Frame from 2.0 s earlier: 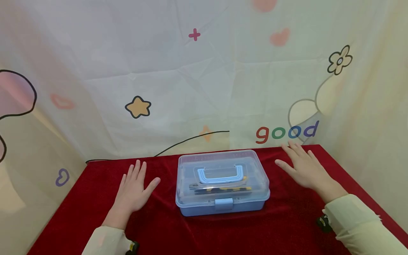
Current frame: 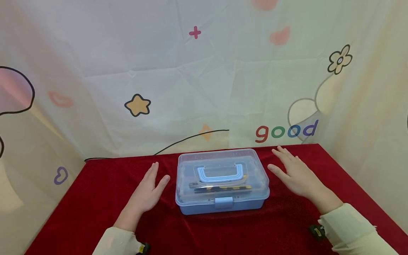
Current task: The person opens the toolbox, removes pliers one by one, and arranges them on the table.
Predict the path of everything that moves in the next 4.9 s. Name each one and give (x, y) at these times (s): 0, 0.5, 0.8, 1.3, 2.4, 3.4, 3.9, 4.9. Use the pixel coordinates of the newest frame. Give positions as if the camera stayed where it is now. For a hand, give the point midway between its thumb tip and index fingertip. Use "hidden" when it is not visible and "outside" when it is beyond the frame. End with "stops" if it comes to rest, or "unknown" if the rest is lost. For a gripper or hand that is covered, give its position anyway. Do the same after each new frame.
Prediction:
left hand: (168, 166) (173, 166) (177, 167) (181, 166) (186, 169) stops
right hand: (268, 157) (266, 159) (264, 160) (261, 160) (253, 163) (239, 182) (233, 198) (230, 200)

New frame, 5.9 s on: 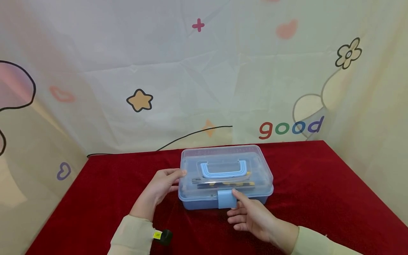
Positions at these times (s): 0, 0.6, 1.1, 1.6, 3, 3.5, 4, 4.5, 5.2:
left hand: (190, 167) (190, 167) (189, 167) (189, 167) (189, 166) (188, 167) (186, 164) (188, 165) (194, 175)
right hand: (233, 194) (235, 194) (234, 198) (235, 206) (237, 199) (240, 187) (252, 164) (261, 160) (259, 171)

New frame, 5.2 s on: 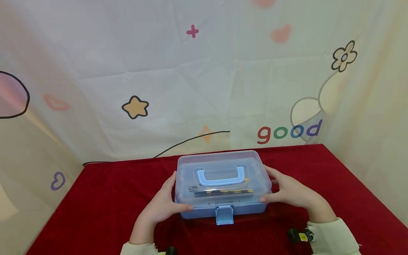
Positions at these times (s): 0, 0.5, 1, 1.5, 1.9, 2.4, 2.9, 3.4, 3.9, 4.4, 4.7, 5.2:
left hand: (191, 182) (192, 184) (191, 183) (191, 181) (191, 177) (189, 174) (188, 174) (184, 173) (183, 169) (182, 166) stops
right hand: (258, 176) (255, 182) (256, 180) (257, 177) (256, 176) (258, 173) (259, 170) (260, 165) (260, 161) (260, 158) stops

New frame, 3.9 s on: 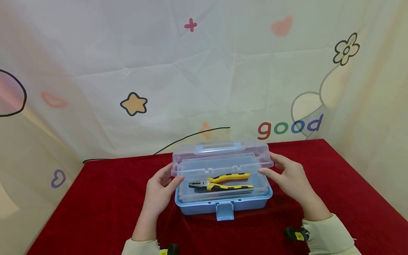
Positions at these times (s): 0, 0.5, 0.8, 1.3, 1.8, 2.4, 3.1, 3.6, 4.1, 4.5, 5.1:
left hand: (183, 166) (182, 163) (181, 163) (180, 162) stops
right hand: (261, 157) (260, 154) (261, 153) (262, 154) (263, 154) (263, 152) (263, 149) (265, 149) stops

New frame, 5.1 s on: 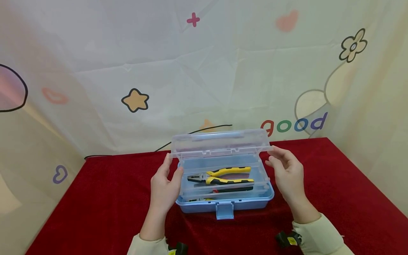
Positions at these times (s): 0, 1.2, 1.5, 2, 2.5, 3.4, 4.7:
left hand: (179, 157) (178, 152) (179, 149) (179, 146) (179, 143) (182, 137) (182, 138)
right hand: (269, 149) (266, 140) (265, 137) (264, 132) (262, 127) (259, 123) (259, 131)

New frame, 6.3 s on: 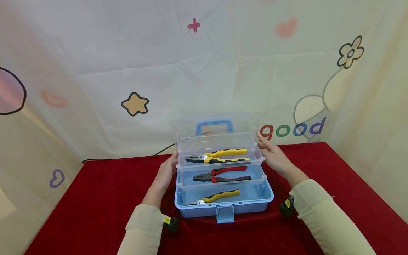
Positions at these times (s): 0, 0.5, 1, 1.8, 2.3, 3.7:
blue plastic toolbox with clear lid: (221, 170) (221, 170) (221, 171) (223, 174) (223, 175) (223, 179)
left hand: (183, 150) (181, 149) (181, 150) (181, 152) (182, 154) (183, 160)
right hand: (256, 139) (253, 137) (254, 136) (252, 136) (250, 142) (252, 152)

